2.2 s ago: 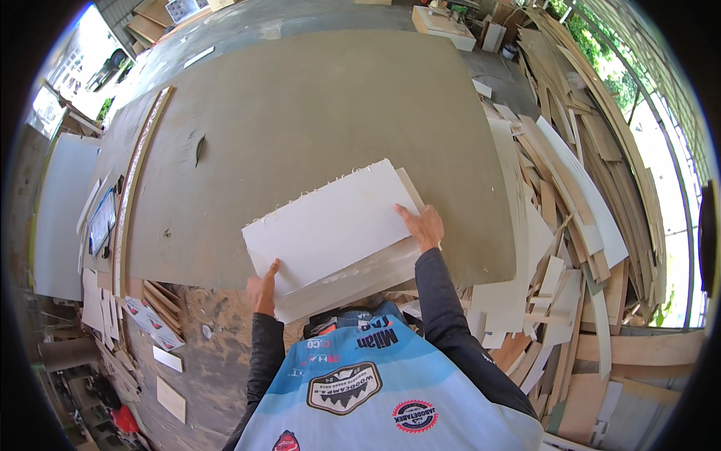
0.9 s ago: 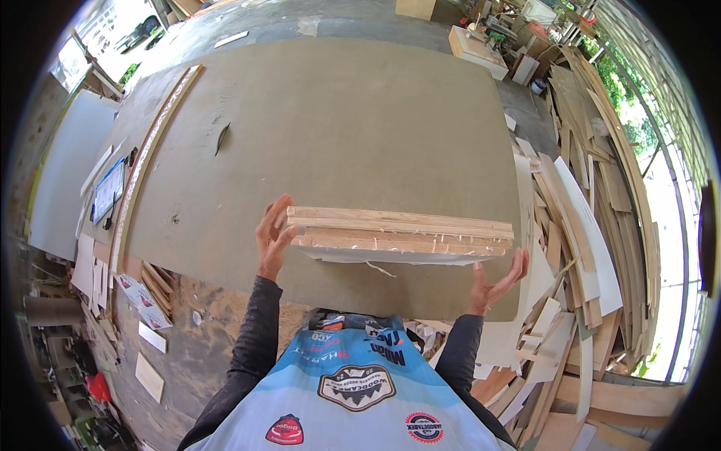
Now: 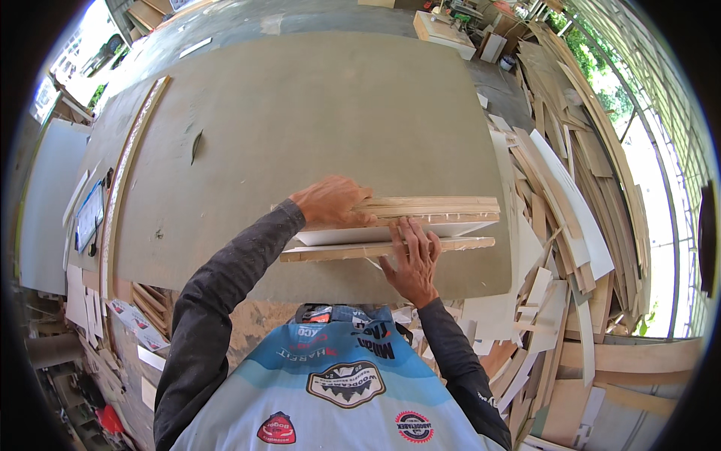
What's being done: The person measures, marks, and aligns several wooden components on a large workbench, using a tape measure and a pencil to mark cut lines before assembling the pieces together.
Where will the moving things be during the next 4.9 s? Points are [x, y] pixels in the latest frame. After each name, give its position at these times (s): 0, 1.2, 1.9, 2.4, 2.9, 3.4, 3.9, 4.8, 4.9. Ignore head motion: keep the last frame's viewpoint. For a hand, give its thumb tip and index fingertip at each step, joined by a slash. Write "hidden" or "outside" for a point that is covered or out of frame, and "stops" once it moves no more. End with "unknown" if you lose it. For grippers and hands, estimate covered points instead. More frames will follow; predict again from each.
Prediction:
pair of white laminated boards with frayed edges: [386, 250] [402, 242] [400, 253] [404, 244] [406, 248] [407, 248] [414, 248] [417, 237] [420, 237]
pair of pale plywood boards: [389, 211] [293, 173] [293, 180] [295, 168] [296, 170] [304, 172] [306, 168] stops
left hand: [373, 222]/[359, 202] [295, 178]/[278, 176] [315, 277]/[285, 238] [322, 262]/[287, 223] [326, 263]/[289, 222] [326, 267]/[292, 228] [327, 262]/[297, 227] [326, 266]/[323, 255] [328, 265]/[324, 255]
right hand: [385, 257]/[394, 226] [407, 252]/[407, 229] [384, 264]/[383, 242] [366, 257]/[367, 232] [358, 258]/[355, 234] [354, 264]/[349, 241] [355, 258]/[349, 233] [495, 243]/[489, 232] [495, 245]/[490, 235]

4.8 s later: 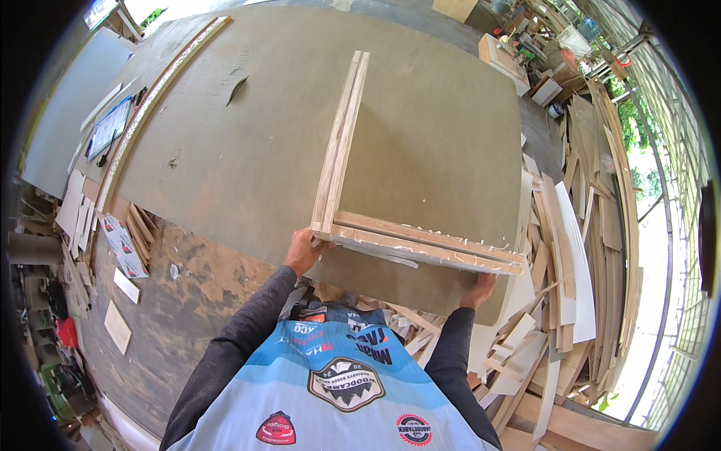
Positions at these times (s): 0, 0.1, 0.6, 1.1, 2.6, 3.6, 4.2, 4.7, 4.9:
black and yellow tape measure: [101, 160] [101, 160] [101, 160] [101, 160] [101, 160] [101, 160] [111, 157] [93, 197] [101, 247]
left hand: [330, 245]/[330, 233] [332, 245]/[332, 234] [331, 246]/[331, 233] [335, 246]/[336, 233] [299, 277]/[281, 252] [142, 308]/[143, 307] [135, 322]/[140, 324] [87, 260]/[88, 253] [109, 268]/[109, 240]
right hand: [497, 277]/[494, 264] [496, 279]/[494, 267] [498, 269]/[494, 260] [506, 262]/[503, 254] [478, 305]/[466, 305] [151, 219]/[159, 224] [120, 163]/[118, 155] [104, 201]/[114, 196] [114, 254]/[122, 245]

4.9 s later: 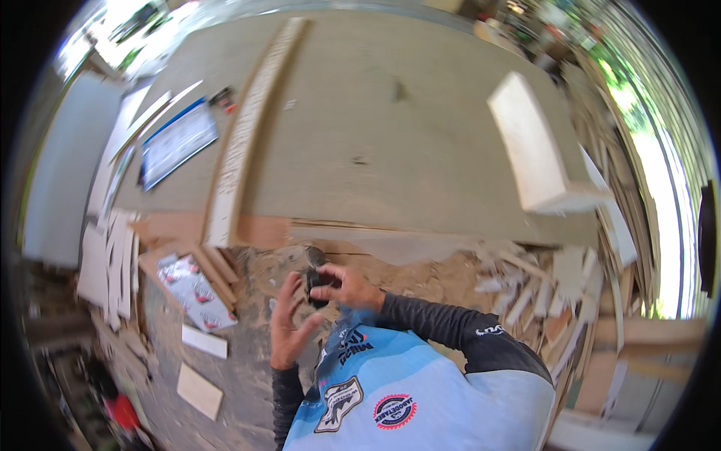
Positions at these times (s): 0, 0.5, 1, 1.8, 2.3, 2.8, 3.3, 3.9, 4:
black and yellow tape measure: [318, 286] [446, 305] [534, 233] [537, 207] [533, 199] [534, 203] [539, 203] [523, 203] [523, 204]
left hand: [320, 315]/[292, 278] [437, 313]/[433, 278] [506, 235]/[502, 228] [533, 212]/[534, 200] [526, 206]/[533, 194] [523, 213]/[532, 202] [530, 211]/[531, 203] [528, 207]/[533, 197] [528, 207]/[533, 197]
right hand: [313, 293]/[309, 279] [429, 296]/[426, 288] [581, 236]/[578, 233] [599, 203]/[597, 200] [603, 203]/[601, 201] [608, 204]/[602, 202] [608, 202]/[597, 200] stops

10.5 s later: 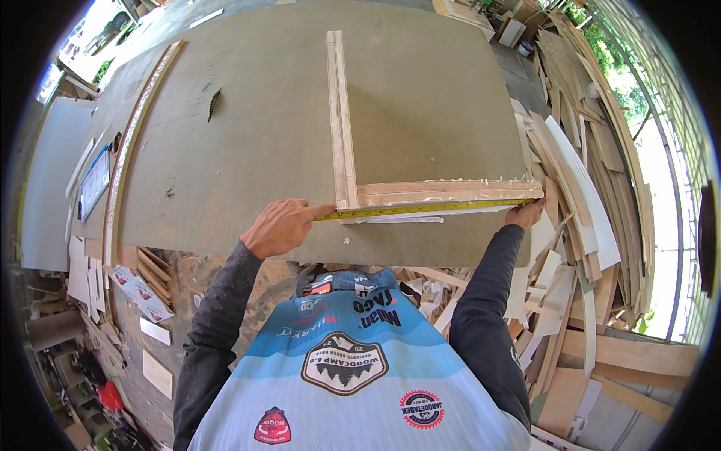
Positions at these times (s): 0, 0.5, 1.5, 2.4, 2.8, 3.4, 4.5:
pair of white laminated boards with frayed edges: [448, 196] [448, 196] [448, 196] [448, 196] [447, 198] [478, 177] [468, 192]
pair of pale plywood boards: [341, 118] [341, 118] [341, 118] [341, 118] [341, 118] [341, 118] [356, 126]
black and yellow tape measure: [300, 220] [298, 220] [297, 221] [294, 263] [294, 250] [288, 262] [296, 276]
left hand: [306, 221]/[330, 206] [304, 221]/[329, 207] [304, 221]/[328, 209] [298, 249]/[303, 246] [297, 231]/[300, 221] [282, 240]/[288, 237] [284, 257]/[290, 253]
right hand: [550, 200]/[540, 189] [551, 199]/[539, 191] [550, 200]/[540, 191] [487, 202]/[499, 179] [457, 211]/[466, 184] [505, 162]/[511, 164] [341, 119]/[361, 111]

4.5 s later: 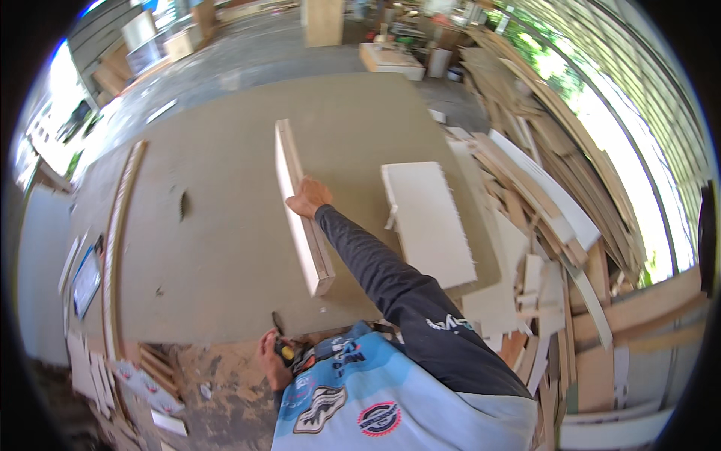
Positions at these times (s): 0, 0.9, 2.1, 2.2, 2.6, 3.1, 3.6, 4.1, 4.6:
pair of pale plywood boards: [302, 209] [429, 224] [441, 232] [441, 232] [441, 232] [441, 232] hidden hidden hidden
black and yellow tape measure: [285, 351] [285, 319] [373, 385] [379, 397] outside outside outside outside outside
left hand: [270, 336]/[275, 332] [280, 298]/[284, 297] [387, 388]/[387, 387] [391, 403]/[390, 401] outside outside outside outside outside
right hand: [290, 203]/[306, 191] [446, 219]/[448, 219] [341, 442]/[337, 443] [354, 443]/[352, 443] outside outside outside outside outside

